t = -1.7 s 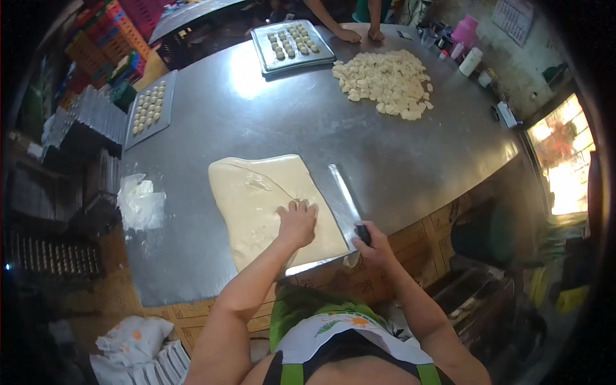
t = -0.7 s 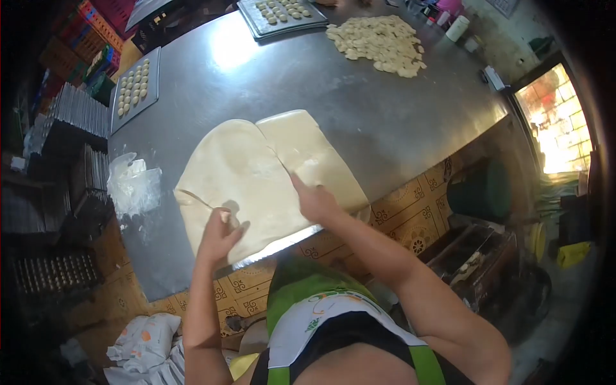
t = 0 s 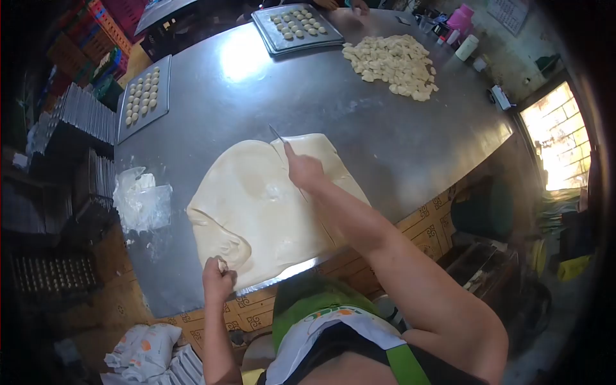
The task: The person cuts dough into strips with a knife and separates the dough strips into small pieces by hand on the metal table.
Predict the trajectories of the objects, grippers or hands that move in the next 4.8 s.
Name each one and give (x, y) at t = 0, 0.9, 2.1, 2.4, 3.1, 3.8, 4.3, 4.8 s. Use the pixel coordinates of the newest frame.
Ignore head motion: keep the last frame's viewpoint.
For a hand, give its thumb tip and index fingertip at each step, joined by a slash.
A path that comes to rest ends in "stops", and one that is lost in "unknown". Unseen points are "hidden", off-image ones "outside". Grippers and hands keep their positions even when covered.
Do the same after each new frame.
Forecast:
long knife with black handle: (280, 138) (307, 156) (300, 134) (343, 204) (321, 147) (355, 210) (371, 219) (300, 195)
left hand: (231, 273)/(224, 267) (231, 269)/(223, 263) (228, 264)/(222, 258) (229, 265)/(224, 258) (228, 263)/(221, 259) (229, 262)/(222, 257) (311, 268)/(308, 259) (332, 209)/(334, 205)
right hand: (300, 170)/(292, 146) (330, 190)/(322, 165) (320, 164)/(311, 141) (365, 233)/(354, 207) (341, 176)/(333, 152) (376, 248)/(371, 221) (385, 252)/(388, 229) (324, 175)/(316, 167)

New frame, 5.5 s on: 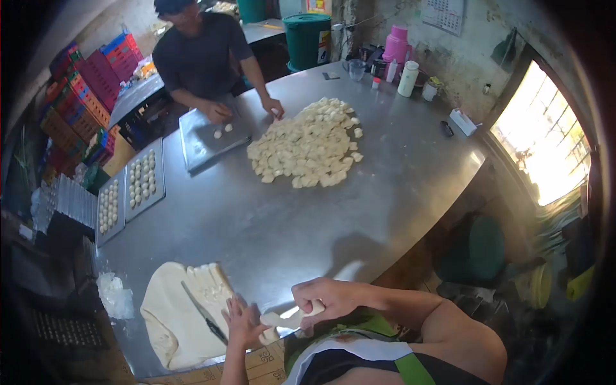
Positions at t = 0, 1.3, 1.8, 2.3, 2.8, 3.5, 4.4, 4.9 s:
dough strip: (289, 319) (311, 241) (330, 246) (326, 265) (322, 251) (318, 233) (321, 239) (314, 253)
left hand: (264, 319)/(251, 305) (331, 251)/(318, 235) (354, 243)/(353, 233) (344, 246)/(343, 234) (347, 260)/(348, 246) (345, 250)/(345, 238) (337, 248)/(335, 234) (330, 248)/(328, 235)
right hand: (303, 324)/(309, 307) (326, 254)/(322, 237) (360, 247)/(359, 234) (342, 245)/(340, 232) (345, 238)/(345, 229) (342, 238)/(339, 226) (335, 249)/(334, 235) (337, 264)/(330, 250)

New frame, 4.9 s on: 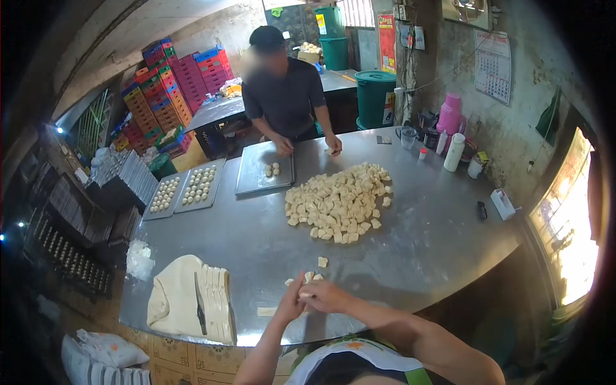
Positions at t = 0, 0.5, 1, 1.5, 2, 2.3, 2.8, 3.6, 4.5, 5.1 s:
dough strip: (305, 294) (298, 295) (303, 293) (310, 298) (298, 287) (307, 293) (322, 302) (305, 283) (309, 286) (299, 287)
left hand: (304, 290)/(306, 279) (302, 296)/(301, 281) (304, 298)/(307, 288) (311, 304)/(313, 299) (307, 293)/(311, 284) (309, 300)/(315, 290) (317, 304)/(324, 291) (307, 291)/(311, 280) (305, 298)/(311, 289) (299, 297)/(303, 287)
right hand: (303, 304)/(304, 292) (304, 291)/(306, 281) (317, 285)/(322, 276) (308, 292)/(315, 284) (297, 292)/(301, 282) (320, 286)/(326, 279) (318, 285)/(324, 276) (311, 288)/(318, 279) (302, 289)/(306, 282) (292, 291)/(298, 281)

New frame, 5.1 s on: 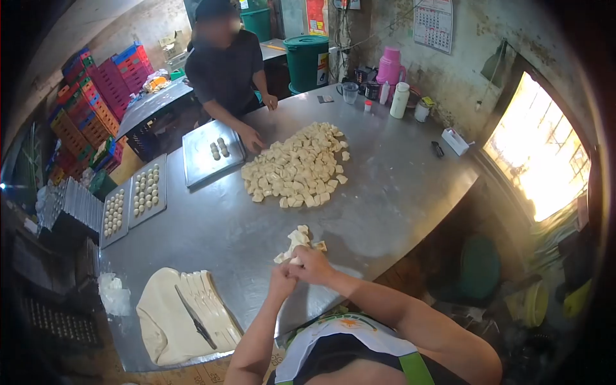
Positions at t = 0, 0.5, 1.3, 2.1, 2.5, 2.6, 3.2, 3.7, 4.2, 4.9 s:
dough strip: hidden hidden hidden (217, 301) (211, 299) (207, 298) (306, 275) (338, 255) (304, 257) (316, 261)
handful of small dough pieces: (299, 242) (299, 242) (304, 224) hidden hidden hidden hidden hidden hidden hidden
left hand: (298, 273)/(298, 261) (298, 269)/(300, 262) (306, 234)/(296, 212) (271, 280)/(278, 273) (233, 326)/(225, 319) (234, 324)/(219, 316) (274, 318)/(268, 318) (309, 299)/(301, 283) (308, 247)/(296, 229) (319, 274)/(316, 254)
right hand: (290, 268)/(291, 256) (293, 275)/(293, 261) (308, 232)/(304, 212) (263, 278)/(261, 272) (202, 282)/(203, 272) (211, 293)/(209, 285) (338, 247)/(345, 233) (354, 227)/(362, 223) (310, 252)/(305, 239) (320, 259)/(314, 247)

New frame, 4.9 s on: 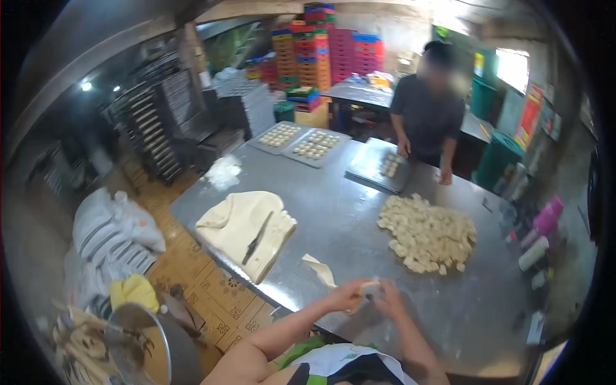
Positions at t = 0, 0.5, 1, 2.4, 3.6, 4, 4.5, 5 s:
dough strip: (369, 288) (371, 308) (394, 295) (352, 289) (350, 283) (342, 261) (359, 272) (376, 301)
left hand: (359, 300)/(374, 287) (368, 307)/(368, 305) (378, 303)/(379, 300) (349, 291)/(352, 290) (345, 284)/(352, 277) (343, 270)/(349, 264) (355, 283)/(355, 275) (369, 300)/(374, 295)
right hand: (371, 296)/(377, 286) (377, 297)/(385, 293) (384, 295)/(390, 295) (367, 288)/(375, 285) (348, 277)/(359, 269) (331, 266)/(342, 258) (354, 278)/(364, 270) (374, 286)/(383, 280)

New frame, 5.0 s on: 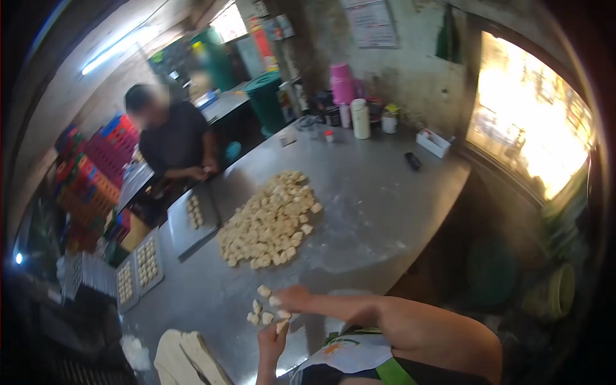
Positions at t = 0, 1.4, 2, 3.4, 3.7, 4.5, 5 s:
dough strip: (281, 326) (260, 327) (258, 325) (253, 317) (273, 318) hidden hidden
left hand: (281, 326)/(280, 319) (253, 322)/(248, 313) (254, 323)/(253, 315) (256, 318)/(256, 310) (274, 319)/(275, 318) (228, 300)/(227, 297) (219, 373)/(221, 367)
right hand: (276, 310)/(275, 299) (262, 332)/(259, 320) (265, 326)/(263, 314) (248, 325)/(247, 313) (269, 305)/(268, 291) (239, 284)/(233, 268) (190, 334)/(194, 329)

